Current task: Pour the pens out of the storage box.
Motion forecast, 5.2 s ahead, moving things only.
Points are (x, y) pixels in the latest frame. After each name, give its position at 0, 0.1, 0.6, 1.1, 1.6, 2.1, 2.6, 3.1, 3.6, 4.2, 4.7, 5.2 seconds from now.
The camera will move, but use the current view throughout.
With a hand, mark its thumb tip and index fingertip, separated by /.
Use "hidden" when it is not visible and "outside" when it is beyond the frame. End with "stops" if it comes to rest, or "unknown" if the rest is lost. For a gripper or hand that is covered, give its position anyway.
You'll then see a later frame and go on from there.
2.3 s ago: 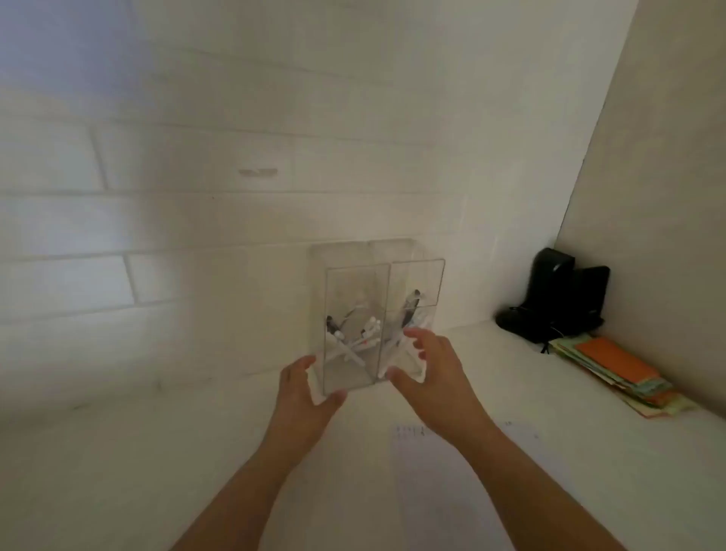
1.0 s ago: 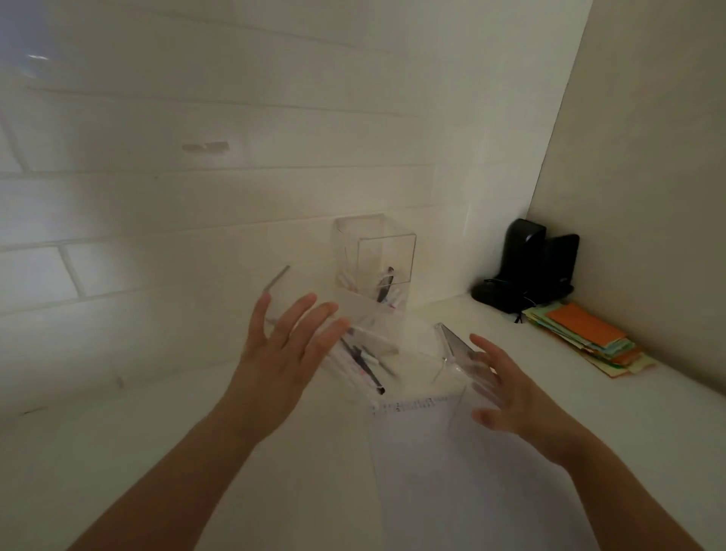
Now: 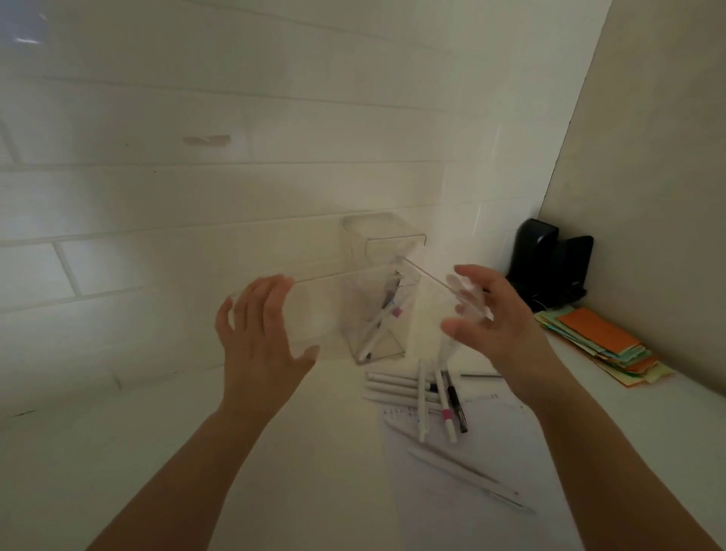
clear plastic storage box: (346, 309) (339, 289) (312, 297) (325, 298) stops
clear plastic storage box with handle: (383, 284) (383, 284) (383, 284) (388, 282) (463, 296) (426, 352) (429, 350) (450, 330) (446, 273) (485, 261) (427, 278) (387, 285)
bunch of mostly white pens: (383, 318) (383, 318) (383, 318) (383, 318) (444, 317) (395, 371) (447, 409) (440, 411) stops
left hand: (317, 333)/(284, 280) (325, 338)/(275, 283) (324, 348)/(274, 304) (327, 343)/(279, 306) (455, 369)/(391, 280) (340, 386)/(401, 315) (379, 364)/(450, 324) (440, 344)/(490, 317) (437, 277)/(501, 267) (438, 311)/(445, 236) (422, 325)/(383, 278) (317, 345)/(297, 363)
right hand: (446, 330)/(456, 269) (393, 307)/(413, 251) (347, 291)/(340, 243) (358, 289)/(427, 236) (452, 337)/(533, 262) (545, 382)/(533, 323) (558, 426)/(535, 352) (585, 434)/(562, 351) (561, 388)/(572, 336) (511, 298)/(560, 270) (416, 275)/(469, 238) (386, 292)/(424, 254)

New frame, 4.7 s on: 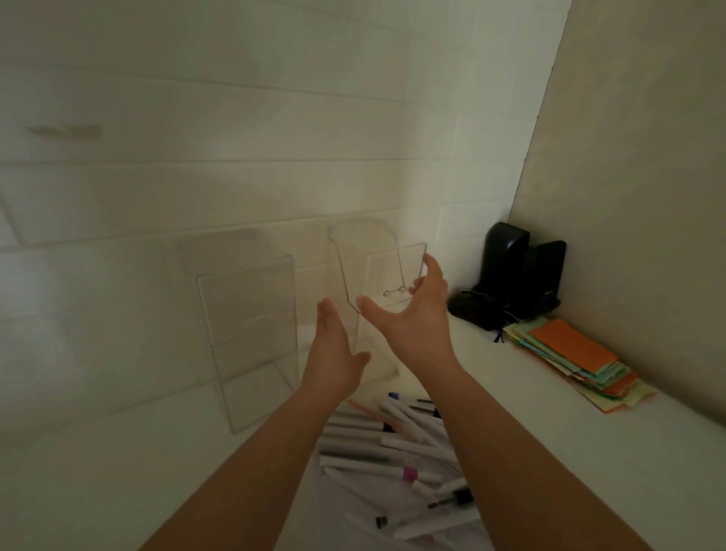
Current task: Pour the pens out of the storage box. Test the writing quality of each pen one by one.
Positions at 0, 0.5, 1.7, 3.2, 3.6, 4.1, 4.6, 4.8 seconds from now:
clear plastic storage box with handle: (377, 295) (327, 308) stops
white pen with blue label: (440, 524) (440, 524) hidden hidden (407, 455) (413, 462) (490, 446) (484, 456)
clear gel pen with black grip and cap: (437, 506) (437, 506) (381, 439) (384, 446) stops
bunch of mostly white pens: (386, 443) (386, 443) (377, 404) stops
sheet of white paper: (374, 511) (374, 511) outside outside stops
left hand: (371, 350)/(328, 296) (239, 382)/(213, 407) outside (404, 548)/(385, 504) outside/(401, 473) (400, 547)/(396, 456) outside/(402, 487) outside/(401, 492)
right hand: (357, 295)/(422, 248) (323, 316)/(373, 267) (397, 441)/(382, 406) (418, 468)/(414, 465) (406, 451)/(401, 403) (413, 451)/(396, 422) (434, 416)/(423, 447) (420, 451)/(429, 459)

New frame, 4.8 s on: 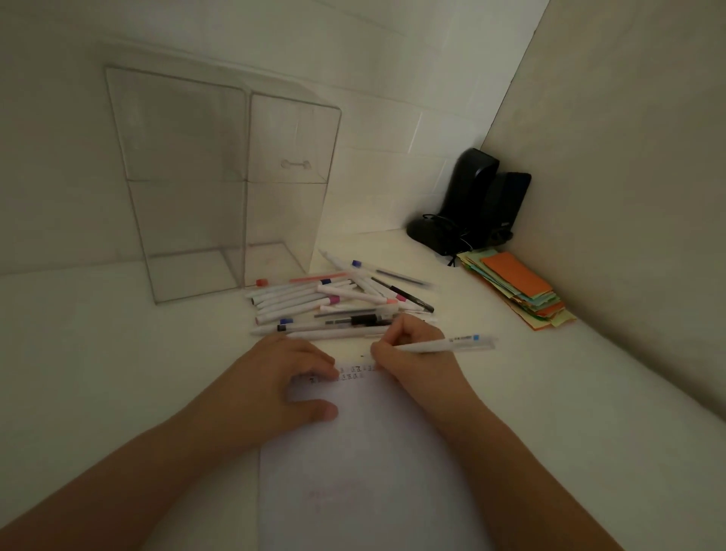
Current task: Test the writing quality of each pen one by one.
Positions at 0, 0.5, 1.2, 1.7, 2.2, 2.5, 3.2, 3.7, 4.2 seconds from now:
white pen with blue label: (433, 345) (422, 336) (422, 339) (432, 352) (375, 385) (304, 363) (230, 373) (168, 381) (168, 381)
white pen with orange label: hidden hidden hidden hidden (327, 349) (327, 349) (327, 349) (351, 355) (375, 348)
left hand: (347, 425)/(348, 375) (345, 412)/(349, 375) (342, 412)/(348, 375) (355, 417)/(357, 364) (383, 436)/(393, 422) (334, 429)/(330, 400) (270, 364)/(235, 383) (304, 380)/(298, 373) (345, 428)/(354, 364)
right hand: (370, 342)/(379, 348) (370, 349)/(386, 357) (371, 352)/(388, 357) (374, 324)/(376, 335) (351, 356)/(348, 349) (375, 337)/(369, 298) (376, 348)/(359, 334) (375, 356)/(372, 347) (387, 314)/(373, 312)

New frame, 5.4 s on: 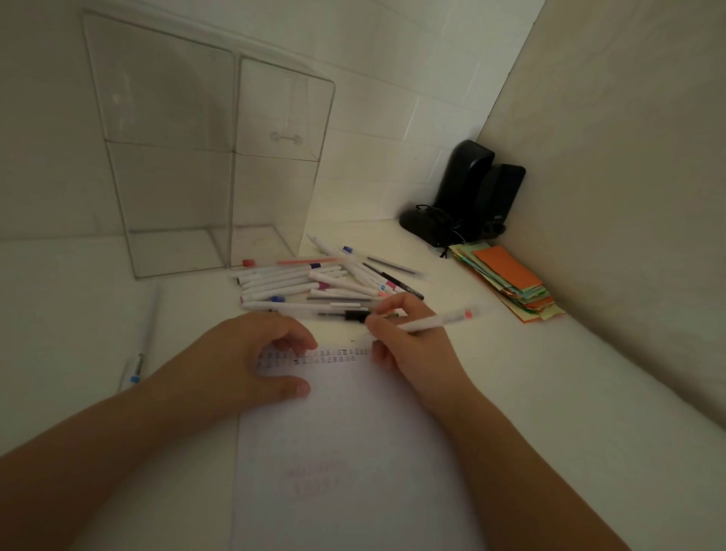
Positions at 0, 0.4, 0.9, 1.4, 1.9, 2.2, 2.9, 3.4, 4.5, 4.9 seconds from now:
white pen with orange label: (422, 325) (423, 320) (421, 320) (421, 319) (409, 338) (356, 373) hidden hidden (183, 340) (183, 340)
clear gel pen with black grip and cap: (338, 315) (338, 315) (338, 315) (338, 315) (338, 315) (338, 315) (338, 315) (399, 285) (389, 332) (424, 327)
left hand: (313, 393)/(318, 351) (316, 389)/(319, 355) (318, 395)/(319, 356) (314, 397)/(318, 354) (335, 406)/(343, 332) (362, 429)/(374, 384) (285, 364)/(247, 371) (292, 341)/(276, 342) (340, 365)/(321, 329) (319, 376)/(310, 347)
right hand: (369, 314)/(373, 322) (370, 331)/(392, 340) (367, 333)/(389, 339) (365, 334)/(386, 339) (372, 296)/(370, 318) (330, 338)/(339, 332) (365, 318)/(361, 304) (369, 300)/(365, 303) (362, 307)/(342, 326) (364, 330)/(379, 340)

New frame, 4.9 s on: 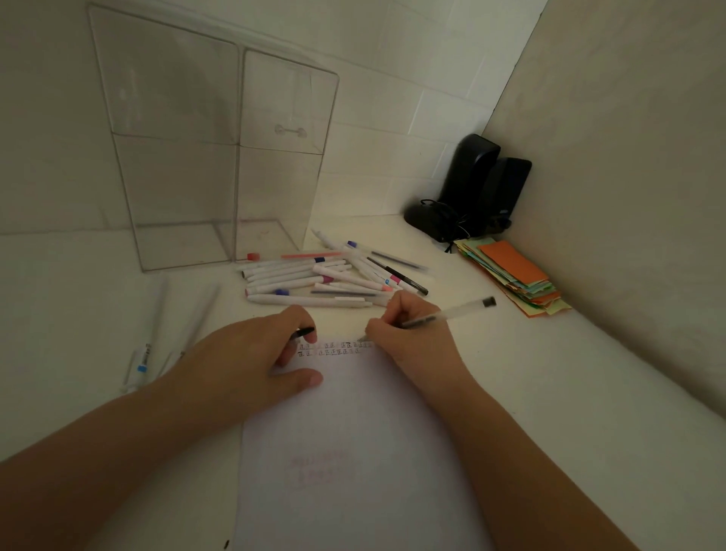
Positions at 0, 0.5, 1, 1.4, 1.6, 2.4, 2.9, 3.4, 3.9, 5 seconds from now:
clear gel pen with black grip and cap: (428, 319) (430, 311) (433, 310) (432, 313) (447, 315) (382, 334) (370, 326) (284, 337) (234, 300) (218, 286)
white pen with orange label: (311, 301) (311, 301) (311, 301) (311, 301) (311, 301) (311, 301) (311, 301) (311, 301) (309, 307) (364, 311)
left hand: (323, 368)/(314, 339) (326, 368)/(312, 347) (324, 369)/(308, 351) (324, 369)/(310, 348) (312, 335)/(324, 326) (315, 358)/(344, 332) (305, 356)/(326, 325) (224, 324)/(264, 320) (314, 353)/(311, 365) (343, 372)/(360, 331)
right hand: (368, 323)/(382, 333) (379, 322)/(397, 331) (381, 322)/(402, 333) (382, 321)/(399, 332) (383, 297)/(400, 320) (345, 314)/(344, 333) (357, 309)/(332, 329) (373, 318)/(361, 294) (355, 322)/(347, 314) (353, 310)/(344, 309)

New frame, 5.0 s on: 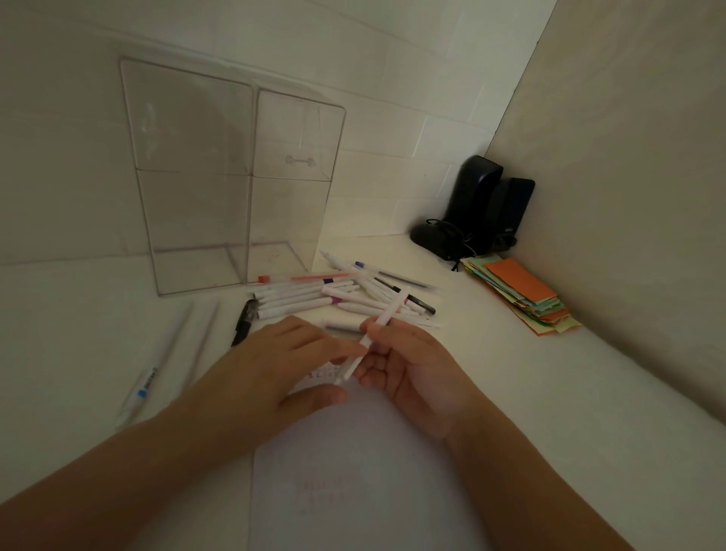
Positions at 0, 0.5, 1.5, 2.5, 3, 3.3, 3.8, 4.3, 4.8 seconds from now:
white pen with orange label: (373, 336) (408, 319) (447, 332) (440, 334) (449, 344) (380, 376) (363, 391) (298, 396) hidden
clear pen with blue end: (344, 328) (344, 328) (344, 328) (344, 328) (344, 328) (344, 328) (344, 328) (339, 329) (450, 325)
left hand: (353, 394)/(369, 352) (327, 382)/(329, 350) (305, 382)/(303, 363) (306, 383)/(302, 366) (310, 377)/(303, 363) (369, 417)/(384, 373) (366, 449)/(383, 408) (342, 420)/(312, 398) (311, 356)/(299, 355)
right hand: (362, 332)/(353, 331) (404, 309)/(411, 263) (388, 346)/(407, 353) (387, 350)/(407, 356) (393, 316)/(390, 322) (351, 340)/(361, 348) (328, 355)/(333, 342) (373, 338)/(367, 331) (387, 324)/(389, 323)

